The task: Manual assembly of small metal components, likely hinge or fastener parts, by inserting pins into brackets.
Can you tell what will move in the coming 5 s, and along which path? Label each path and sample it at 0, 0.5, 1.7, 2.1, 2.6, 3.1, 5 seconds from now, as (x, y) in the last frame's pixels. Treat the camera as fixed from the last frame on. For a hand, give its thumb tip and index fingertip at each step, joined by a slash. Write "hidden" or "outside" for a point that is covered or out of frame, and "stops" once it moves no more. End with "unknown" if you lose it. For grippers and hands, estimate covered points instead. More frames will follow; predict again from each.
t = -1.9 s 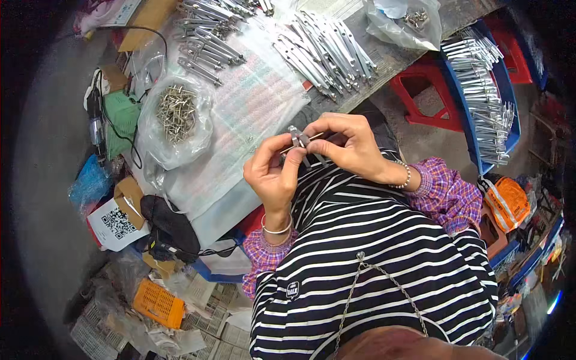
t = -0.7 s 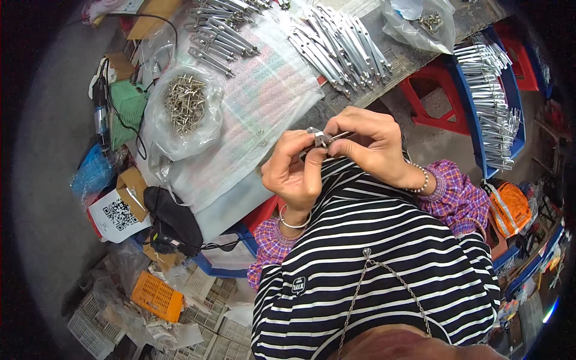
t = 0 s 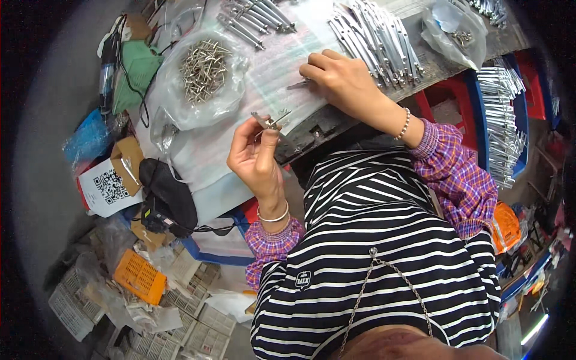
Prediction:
flat silver metal bar: (275, 131) (275, 120) (309, 128) (312, 127) (318, 129) (317, 128) (305, 128)
flat silver metal bar: (311, 82) (313, 84) (324, 80) stops
thin metal pin with collar: (274, 122) (281, 119) (353, 124) (350, 114) (336, 129) (331, 133) (319, 132)
left hand: (271, 128)/(259, 117) (280, 123)/(271, 112) (305, 123)/(302, 113) (310, 124)/(308, 114) (318, 125)/(315, 116) (320, 129)/(318, 122) (304, 127)/(301, 118)
right hand: (316, 80)/(310, 72) (321, 94)/(311, 78) (351, 100)/(338, 110) (351, 118)/(349, 113) (345, 141)/(341, 121) (342, 148)/(340, 131) (328, 142)/(328, 128)

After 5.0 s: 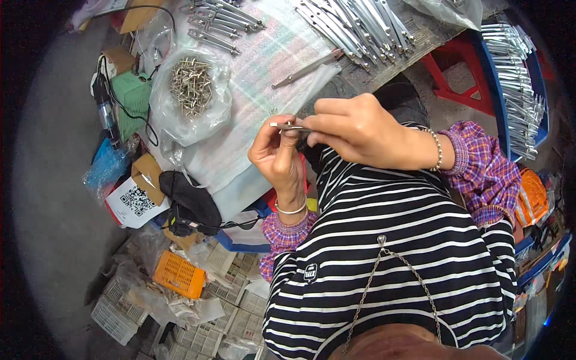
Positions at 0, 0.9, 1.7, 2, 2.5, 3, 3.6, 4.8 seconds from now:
flat silver metal bar: (291, 128) (290, 133) (296, 147) (296, 146) (294, 144) (298, 137) (294, 137) (299, 147)
thin metal pin with collar: (304, 130) (318, 118) (326, 146) (327, 145) (324, 142) (324, 143) (321, 145) (327, 153)
left hand: (292, 126)/(287, 117) (278, 136)/(282, 120) (282, 138)/(298, 140) (285, 139)/(297, 140) (293, 138)/(298, 136) (296, 141)/(302, 130) (297, 140)/(298, 130) (304, 142)/(306, 140)
right hand: (316, 139)/(312, 125) (316, 128)/(313, 122) (335, 147)/(327, 134) (334, 146)/(328, 134) (321, 150)/(327, 141) (321, 142)/(332, 137) (319, 145)/(322, 137) (325, 153)/(334, 145)

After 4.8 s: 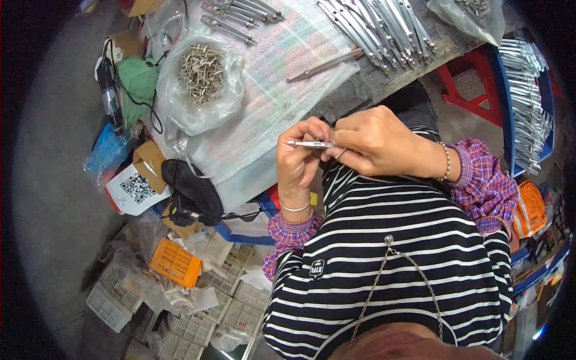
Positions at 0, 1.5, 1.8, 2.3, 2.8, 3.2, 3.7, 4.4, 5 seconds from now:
flat silver metal bar: (312, 144) (318, 141) (317, 140) (319, 144) (318, 149) (330, 142) (270, 134) (282, 117) (302, 117)
flat silver metal bar: (325, 66) (325, 66) (325, 66) (325, 66) (325, 66) (325, 66) (318, 72) (342, 109) (341, 115)
thin metal pin with collar: (340, 153) (352, 112) (360, 128) (351, 140) (332, 151) (311, 144) (288, 138) (307, 127) (310, 123)
left hand: (317, 140)/(319, 138) (312, 135)/(310, 130) (312, 136)/(311, 130) (317, 139)/(314, 132) (320, 146)/(320, 138) (318, 145)/(319, 137) (272, 138)/(270, 129) (297, 111)/(299, 110) (321, 114)/(325, 98)
right hand: (338, 153)/(348, 145) (354, 124)/(344, 111) (357, 145)/(346, 129) (352, 150)/(339, 136) (349, 162)/(340, 149) (354, 156)/(342, 141) (326, 81)/(311, 70) (333, 88)/(323, 97) (334, 100)/(333, 111)

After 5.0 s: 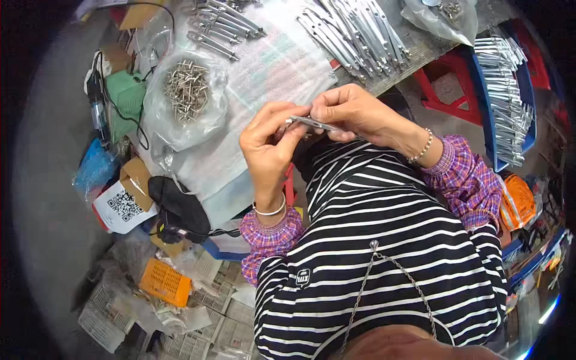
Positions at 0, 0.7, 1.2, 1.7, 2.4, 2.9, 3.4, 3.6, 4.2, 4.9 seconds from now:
flat silver metal bar: (284, 129) (270, 120) (282, 129) (284, 130) (287, 133) (286, 134) (286, 130) (286, 131) (289, 134) (292, 133)
flat silver metal bar: (320, 125) (330, 112) (327, 123) (325, 125) (325, 132) (327, 139) (326, 137) (328, 135) (325, 129) (326, 129)
thin metal pin with collar: (292, 135) (295, 130) (303, 130) (305, 124) (304, 132) (302, 134) (296, 135) (297, 135) (310, 140) (311, 140)
left hand: (302, 125)/(305, 109) (289, 112)/(289, 105) (301, 120)/(297, 115) (303, 122)/(299, 116) (309, 128)/(303, 123) (311, 134)/(304, 126) (316, 135)/(301, 115) (312, 130)/(302, 114) (309, 123)/(306, 119) (311, 123)/(308, 118)
right hand: (313, 111)/(313, 122) (326, 103)/(307, 105) (326, 107)/(318, 118) (323, 111)/(311, 117) (322, 123)/(314, 124) (322, 134)/(312, 130) (323, 135)/(312, 131) (324, 135)/(311, 132) (324, 121)/(319, 120) (325, 124)/(319, 117)

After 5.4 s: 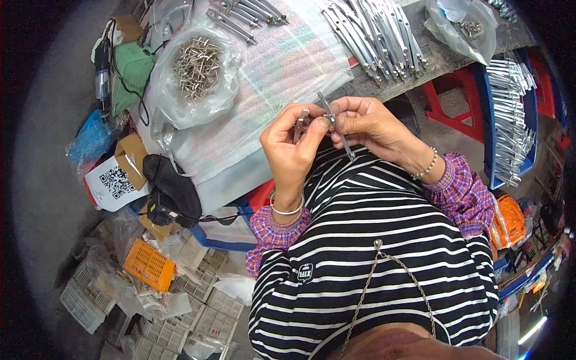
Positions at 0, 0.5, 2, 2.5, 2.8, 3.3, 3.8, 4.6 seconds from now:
flat silver metal bar: (300, 125) (297, 125) (304, 128) (317, 132) (317, 131) (308, 129) (319, 131) (327, 118)
flat silver metal bar: (337, 127) (338, 128) (348, 124) (348, 121) (351, 114) (347, 121) (343, 125) (348, 113)
thin metal pin with collar: (320, 131) hidden (324, 124) (333, 127) (334, 127) (327, 121) (334, 122) (341, 109)
left hand: (323, 119)/(320, 114) (320, 119)/(315, 116) (319, 130)/(314, 118) (329, 132)/(321, 119) (328, 131)/(323, 119) (323, 128)/(319, 117) (332, 128)/(328, 114) (326, 114)/(319, 104)
right hand: (336, 123)/(329, 114) (336, 123)/(328, 116) (354, 115)/(336, 107) (352, 115)/(340, 109) (348, 121)/(343, 111) (347, 122)/(341, 109) (345, 128)/(341, 115) (345, 115)/(341, 101)

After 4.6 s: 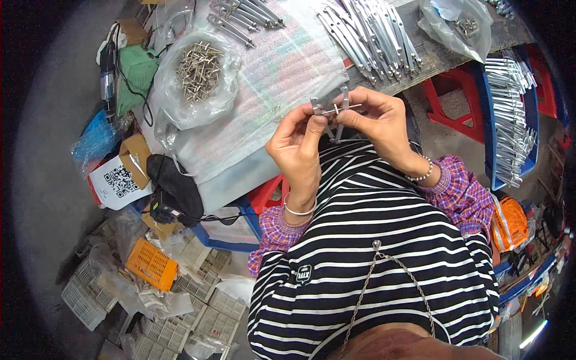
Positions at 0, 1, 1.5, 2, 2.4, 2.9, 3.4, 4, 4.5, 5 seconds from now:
flat silver metal bar: (322, 118) (328, 119) (324, 120) (326, 123) (320, 111) stops
flat silver metal bar: (343, 113) (339, 116) (334, 119) (335, 120) (330, 111) stops
thin metal pin with collar: (336, 109) (330, 110) (326, 114) (328, 112) (323, 104) (320, 107) (318, 106) (322, 102) stops
left hand: (321, 115)/(314, 104) (325, 114)/(318, 105) (324, 119)/(316, 112) (324, 118)/(317, 110) (319, 109)/(311, 98) (326, 108)/(317, 99) (324, 110)/(318, 112) (327, 109)/(324, 112) (324, 110)/(319, 105) (322, 111)/(311, 92)
right hand: (341, 115)/(336, 101) (338, 115)/(335, 102) (333, 123)/(332, 110) (333, 120)/(332, 109) (334, 129)/(329, 116) (334, 136)/(329, 126) (333, 134)/(329, 126) (333, 132)/(326, 126) (333, 135)/(327, 132) (332, 134)/(323, 128)

